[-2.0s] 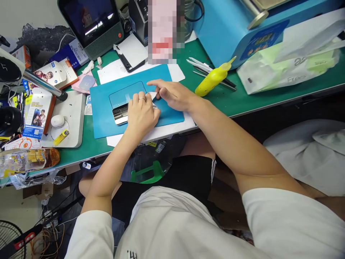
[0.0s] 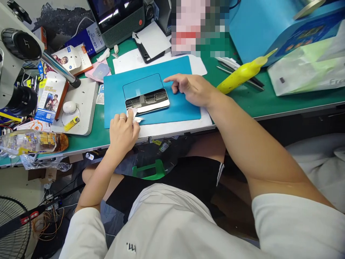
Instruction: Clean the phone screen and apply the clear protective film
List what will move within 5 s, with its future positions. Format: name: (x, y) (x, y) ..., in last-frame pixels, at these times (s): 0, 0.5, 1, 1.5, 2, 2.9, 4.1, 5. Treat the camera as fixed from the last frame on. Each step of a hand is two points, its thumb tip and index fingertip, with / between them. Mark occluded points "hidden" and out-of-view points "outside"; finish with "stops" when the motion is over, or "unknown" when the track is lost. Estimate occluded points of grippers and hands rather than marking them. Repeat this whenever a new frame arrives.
white cleaning wipe: (134, 114) (135, 99) (167, 98) (129, 111) (131, 116) (163, 104) (165, 100) (162, 105)
left hand: (134, 121)/(131, 110) (142, 102)/(135, 97) (176, 107)/(164, 97) (134, 118)/(128, 110) (135, 122)/(129, 113) (159, 105)/(156, 113) (164, 103)/(161, 109) (162, 110)/(163, 104)
right hand: (184, 76)/(161, 85) (183, 74)/(160, 85) (184, 74)/(160, 84) (183, 76)/(161, 81) (180, 76)/(161, 77) (167, 88)/(161, 87) (163, 107)/(156, 92) (164, 109)/(156, 92)

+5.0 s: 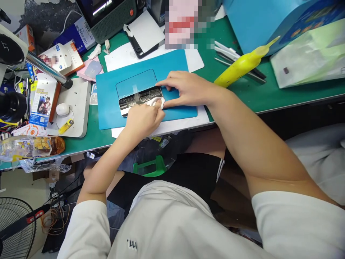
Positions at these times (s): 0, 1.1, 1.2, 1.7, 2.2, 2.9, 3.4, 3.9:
white cleaning wipe: (156, 103) (121, 105) (126, 104) (159, 97) (127, 112) (129, 97) (158, 96) (137, 110)
left hand: (156, 109)/(157, 102) (121, 111)/(122, 107) (127, 111)/(126, 103) (162, 103)/(160, 97) (124, 119)/(127, 112) (130, 97)/(132, 106) (160, 99)/(159, 100) (135, 110)/(135, 117)

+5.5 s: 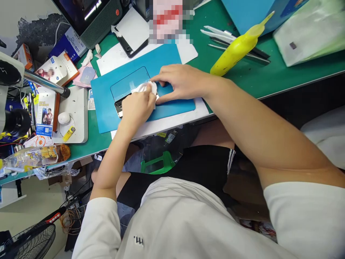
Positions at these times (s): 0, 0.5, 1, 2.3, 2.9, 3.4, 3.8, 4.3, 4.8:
white cleaning wipe: (147, 89) (142, 100) (114, 114) (99, 105) stops
clear black-edged screen protector film: (130, 82) (130, 82) (130, 82) (127, 89) (123, 86) (125, 94) (126, 89) (132, 89) (134, 85)
left hand: (148, 93)/(150, 91) (144, 108)/(144, 97) (116, 120)/(115, 116) (109, 93)/(112, 83) (104, 86)/(110, 96) (119, 101)/(120, 100) (127, 104)/(127, 93) (130, 108)/(128, 89) (129, 105)/(128, 86)
right hand: (152, 104)/(149, 89) (152, 105)/(147, 86) (153, 99)/(144, 76) (126, 71)/(135, 77) (120, 57)/(138, 72) (124, 76)/(136, 89) (130, 80)/(124, 87) (128, 62)/(134, 77) (128, 50)/(132, 75)

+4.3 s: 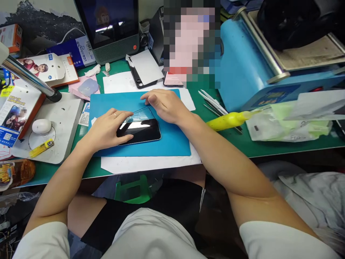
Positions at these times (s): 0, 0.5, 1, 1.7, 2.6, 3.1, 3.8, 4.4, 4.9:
clear black-edged screen protector film: (138, 118) (142, 115) (141, 124) (140, 129) stops
left hand: (130, 135)/(132, 115) (130, 132)/(134, 113) (134, 140)/(137, 120) (132, 141)/(135, 123) stops
right hand: (147, 96)/(141, 106) (155, 88)/(140, 104) (154, 92)/(139, 108) (149, 95)/(140, 112) (148, 126)/(149, 120) (146, 120)/(150, 119) (150, 122)/(150, 121) stops

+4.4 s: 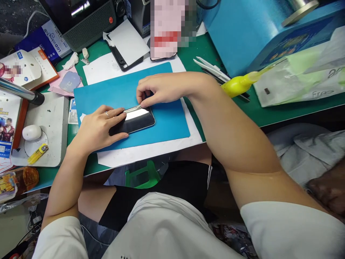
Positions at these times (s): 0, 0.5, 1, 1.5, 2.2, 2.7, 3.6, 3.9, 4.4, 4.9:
white cleaning wipe: (83, 118) (83, 118) (83, 118) (83, 118) (83, 118) (83, 118) (83, 118) (83, 118) (95, 131) (98, 133)
left hand: (126, 132)/(127, 115) (125, 132)/(127, 115) (125, 132)/(127, 115) (123, 132)/(126, 115) (122, 133)/(128, 115) (114, 135)/(117, 114) (113, 136)/(118, 114) (113, 137)/(119, 115) (92, 134)/(96, 125) (95, 129)/(98, 132)
right hand: (140, 109)/(140, 107) (139, 109)/(141, 107) (140, 109)/(141, 107) (139, 108)/(141, 107) (139, 111)/(141, 108) (139, 110)/(141, 107) (132, 99)/(139, 103) (135, 108)/(141, 105) (126, 101)/(139, 104) (127, 102)/(140, 104)

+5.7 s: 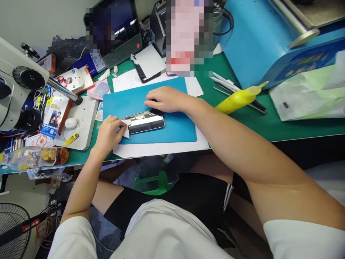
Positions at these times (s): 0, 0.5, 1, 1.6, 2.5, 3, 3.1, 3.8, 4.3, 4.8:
white cleaning wipe: (125, 129) (120, 133) (119, 127) (121, 127) (121, 130) (122, 129) (124, 127) (127, 125) (134, 120) (133, 121)
left hand: (124, 125)/(126, 129) (116, 130)/(119, 133) (122, 139)/(127, 133) (125, 136)/(128, 128) (126, 143)/(125, 130) (128, 142)/(126, 129) (130, 140)/(129, 127) (139, 137)/(138, 123) (147, 139)/(142, 120) (151, 136)/(142, 121)
right hand: (144, 105)/(154, 108) (145, 113)/(152, 112) (145, 112)/(152, 111) (146, 111)/(152, 112) (146, 111)/(152, 112) (145, 111)/(152, 112) (145, 111)/(151, 112) (146, 111)/(151, 111) (145, 110)/(151, 111) (143, 107)/(151, 111)

